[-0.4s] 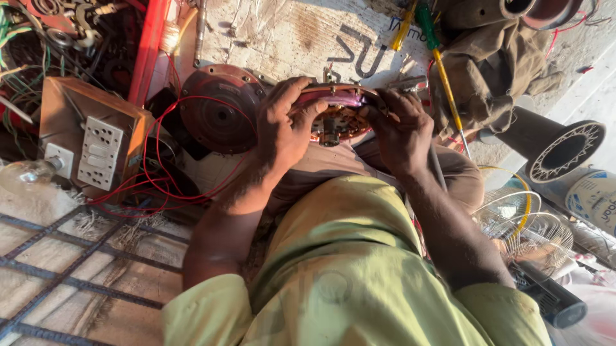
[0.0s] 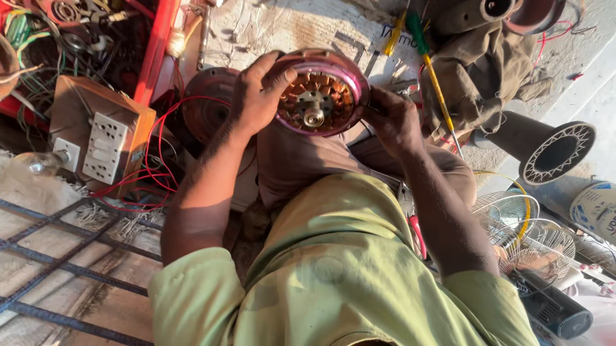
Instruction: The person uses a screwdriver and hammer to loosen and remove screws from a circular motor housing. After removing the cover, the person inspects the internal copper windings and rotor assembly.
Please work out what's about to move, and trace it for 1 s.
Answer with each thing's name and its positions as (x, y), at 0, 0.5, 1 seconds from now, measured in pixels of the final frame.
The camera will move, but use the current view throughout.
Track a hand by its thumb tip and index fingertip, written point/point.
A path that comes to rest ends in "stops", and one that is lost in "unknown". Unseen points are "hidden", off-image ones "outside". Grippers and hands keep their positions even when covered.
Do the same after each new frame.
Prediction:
left hand: (295, 77)/(279, 55) (281, 104)/(271, 63) (281, 105)/(270, 70)
right hand: (358, 111)/(358, 92) (351, 119)/(356, 89) (344, 120)/(355, 84)

